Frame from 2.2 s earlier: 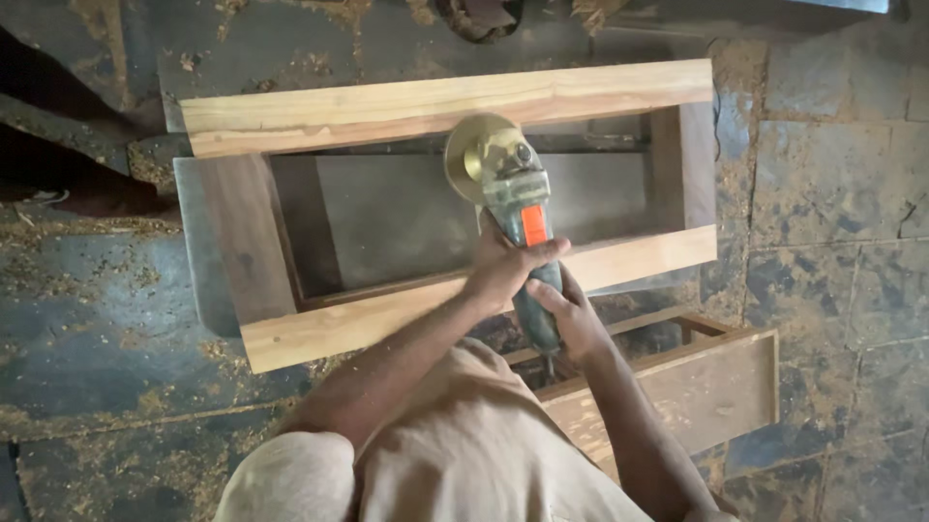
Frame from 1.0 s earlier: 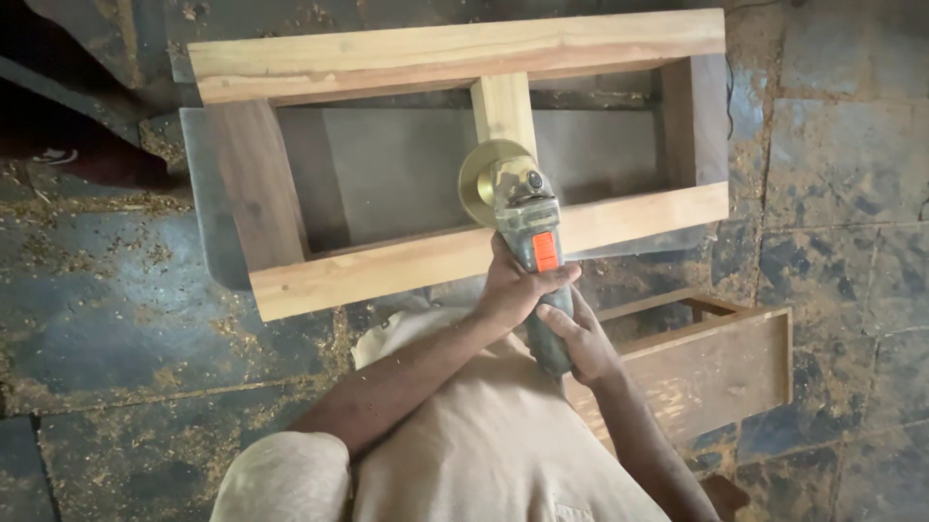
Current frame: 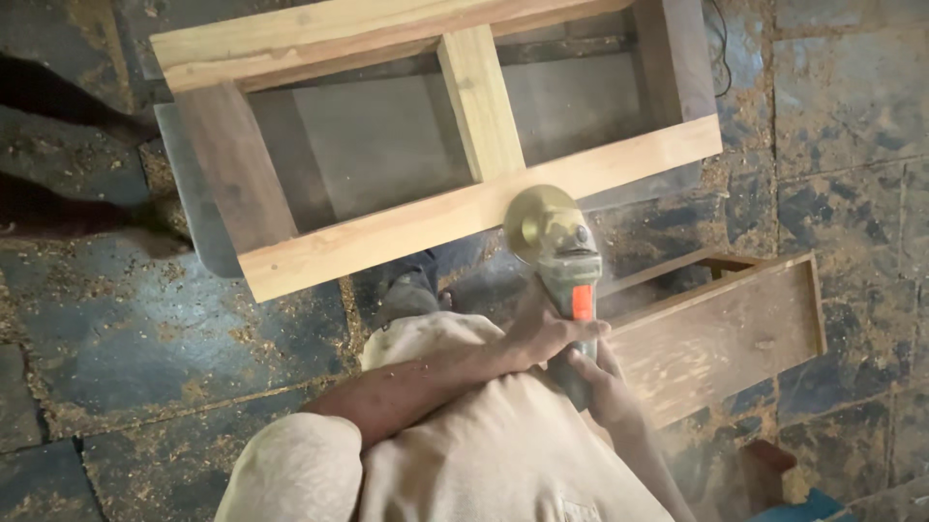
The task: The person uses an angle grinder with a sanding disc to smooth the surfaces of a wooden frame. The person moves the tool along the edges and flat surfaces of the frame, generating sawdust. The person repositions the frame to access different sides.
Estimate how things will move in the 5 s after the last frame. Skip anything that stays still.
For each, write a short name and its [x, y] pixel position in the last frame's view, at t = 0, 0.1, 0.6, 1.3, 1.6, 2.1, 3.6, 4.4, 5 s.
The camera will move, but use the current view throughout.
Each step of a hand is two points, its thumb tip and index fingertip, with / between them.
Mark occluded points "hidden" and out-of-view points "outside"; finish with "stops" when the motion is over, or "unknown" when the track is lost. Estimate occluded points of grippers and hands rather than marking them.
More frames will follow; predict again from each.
angle grinder with orange label and sanding disc: [569, 287] [573, 285] [539, 155] [539, 164] [540, 178] [544, 204] [553, 152] [518, 164] [564, 231]
left hand: [603, 323]/[568, 268] [606, 323]/[578, 271] [580, 171]/[540, 144] [576, 183]/[534, 154] [580, 196]/[538, 164] [582, 224]/[543, 191] [591, 171]/[556, 134] [555, 179]/[518, 143] [596, 266]/[566, 202]
right hand: [574, 353]/[564, 330] [585, 352]/[576, 324] [557, 229]/[548, 200] [558, 236]/[552, 212] [561, 250]/[554, 220] [562, 275]/[555, 246] [557, 222]/[548, 206] [530, 229]/[529, 202] [565, 295]/[560, 270]

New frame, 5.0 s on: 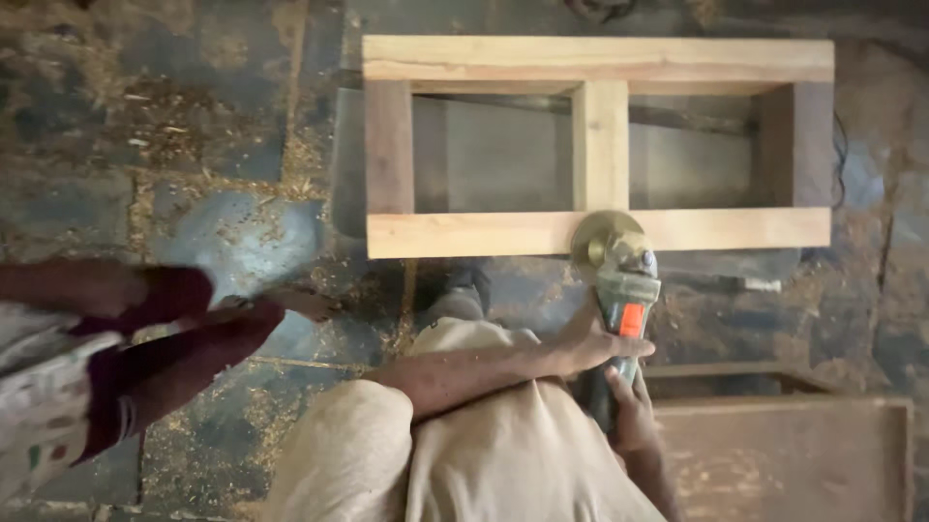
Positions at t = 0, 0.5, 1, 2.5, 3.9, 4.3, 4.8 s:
angle grinder with orange label and sanding disc: [621, 307] [615, 225] [506, 186] [454, 242] [473, 279] [424, 173] [422, 222]
left hand: [650, 347]/[627, 281] [643, 258]/[632, 212] [533, 204]/[511, 169] [479, 265]/[453, 225] [487, 308]/[471, 260] [442, 188]/[437, 171] [435, 232]/[407, 184]
right hand: [613, 370]/[611, 344] [607, 283]/[600, 279] [507, 249]/[508, 236] [464, 311]/[470, 291] [481, 354]/[489, 324] [434, 242]/[442, 231] [438, 294]/[447, 272]

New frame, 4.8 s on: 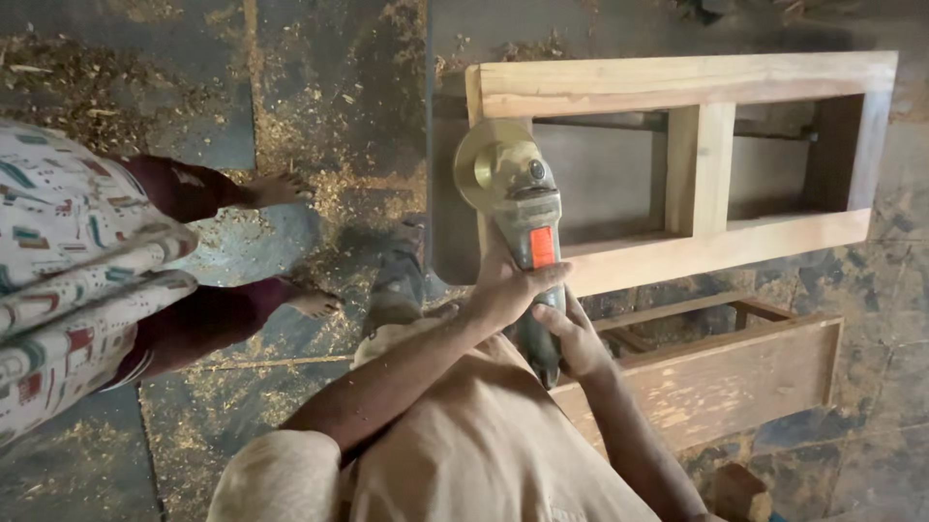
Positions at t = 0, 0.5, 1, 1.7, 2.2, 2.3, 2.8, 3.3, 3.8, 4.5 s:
angle grinder with orange label and sanding disc: [528, 236] [532, 266] [542, 297] [543, 298] [515, 178] [523, 181] [544, 240] [543, 278] [546, 316] [509, 150]
left hand: [567, 263]/[522, 200] [568, 296]/[534, 246] [580, 333]/[544, 279] [581, 336]/[545, 285] [554, 205]/[520, 157] [564, 204]/[526, 149] [583, 268]/[551, 212] [584, 313]/[550, 253] [582, 362]/[546, 299] [547, 178]/[520, 141]
right hand: [541, 308]/[533, 277] [544, 336]/[536, 300] [552, 366]/[545, 327] [549, 371]/[545, 334] [525, 256]/[523, 228] [532, 256]/[528, 227] [545, 318]/[543, 286] [544, 352]/[544, 317] [544, 389]/[540, 360] [515, 232]/[511, 205]

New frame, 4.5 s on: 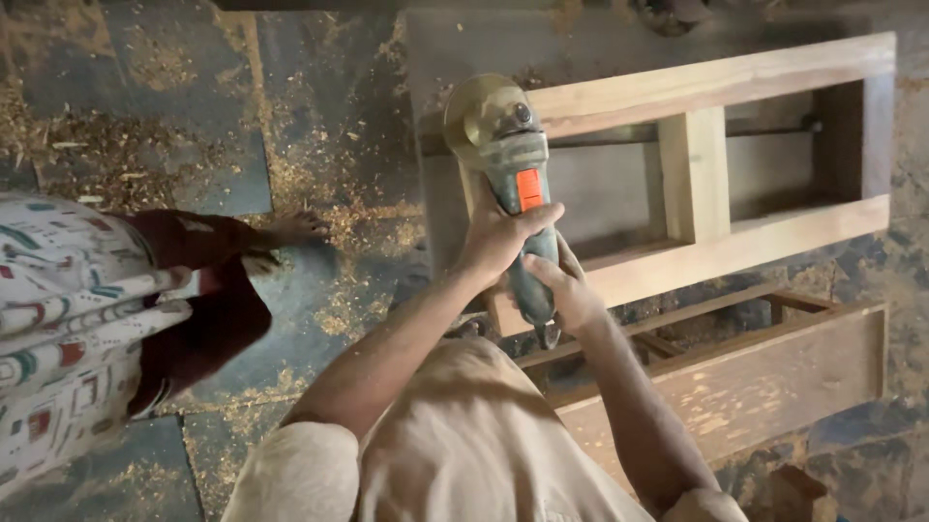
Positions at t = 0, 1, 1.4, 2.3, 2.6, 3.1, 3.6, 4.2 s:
angle grinder with orange label and sanding disc: [517, 183] [521, 322] [534, 363] [546, 268] [529, 224] [526, 286] [545, 335] [606, 379]
left hand: [556, 208]/[527, 173] [559, 356]/[521, 303] [577, 409]/[543, 351] [585, 300]/[566, 268] [564, 253]/[520, 199] [564, 320]/[521, 261] [583, 370]/[546, 318] [651, 428]/[610, 366]
right hand: [530, 259]/[525, 232] [538, 391]/[536, 343] [553, 430]/[549, 389] [548, 337]/[547, 297] [535, 294]/[530, 260] [537, 356]/[534, 313] [556, 402]/[552, 355] [608, 440]/[602, 399]

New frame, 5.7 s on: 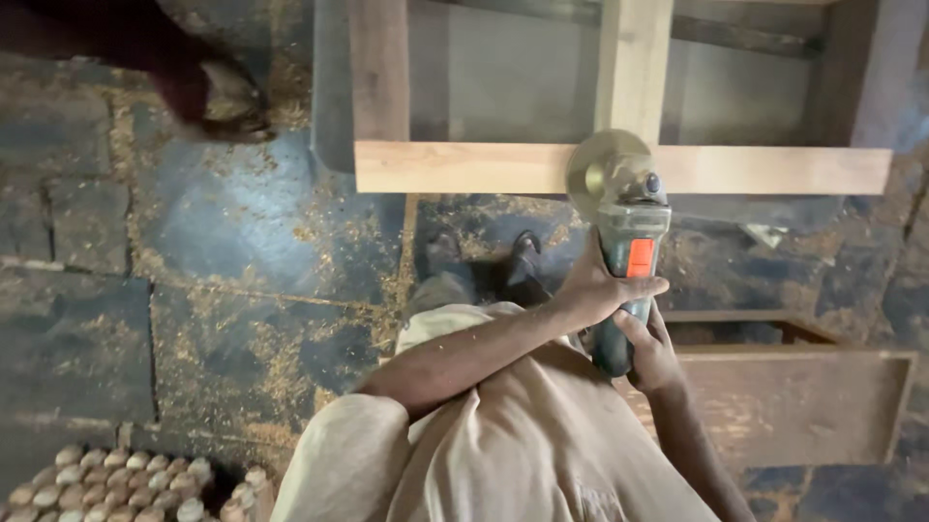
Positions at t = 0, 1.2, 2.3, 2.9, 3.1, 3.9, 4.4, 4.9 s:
angle grinder with orange label and sanding disc: [629, 245] [478, 262] [833, 297] [776, 265] [732, 265] [467, 220] [480, 250] [703, 259]
left hand: [664, 284]/[629, 226] [517, 284]/[475, 247] [879, 344]/[848, 280] [821, 310]/[785, 251] [768, 306]/[734, 250] [499, 254]/[467, 210] [522, 278]/[489, 235] [744, 302]/[716, 246]
right hand: [621, 317]/[620, 284] [516, 328]/[512, 281] [795, 357]/[786, 324] [743, 324]/[730, 303] [704, 325]/[688, 309] [485, 293]/[496, 249] [512, 322]/[513, 271] [681, 329]/[673, 296]

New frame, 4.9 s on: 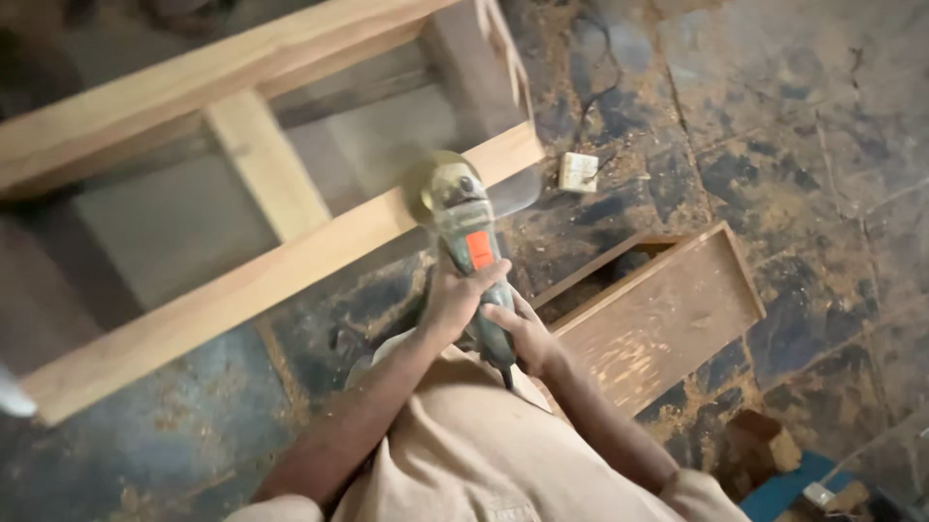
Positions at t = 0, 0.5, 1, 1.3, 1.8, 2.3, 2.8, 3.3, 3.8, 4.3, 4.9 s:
angle grinder with orange label and sanding disc: [470, 245] [563, 179] [529, 65] [497, 98] [398, 131] [355, 128] [279, 138] [133, 179] [86, 228] [466, 97] [416, 95]
left hand: [502, 265]/[472, 230] [590, 197]/[563, 167] [564, 74]/[530, 54] [531, 109]/[499, 84] [430, 137]/[388, 114] [382, 131]/[348, 107] [298, 133]/[262, 118] [146, 171]/[119, 157] [109, 217]/[95, 209] [500, 106]/[476, 85] [452, 103]/[443, 100]
right hand: [489, 309]/[482, 283] [556, 240]/[545, 225] [538, 124]/[520, 128] [511, 164]/[497, 164] [429, 193]/[419, 187] [395, 189]/[388, 183] [331, 193]/[327, 189] [203, 229]/[210, 215] [160, 275]/[158, 249] [481, 157]/[473, 160] [437, 161]/[428, 164]

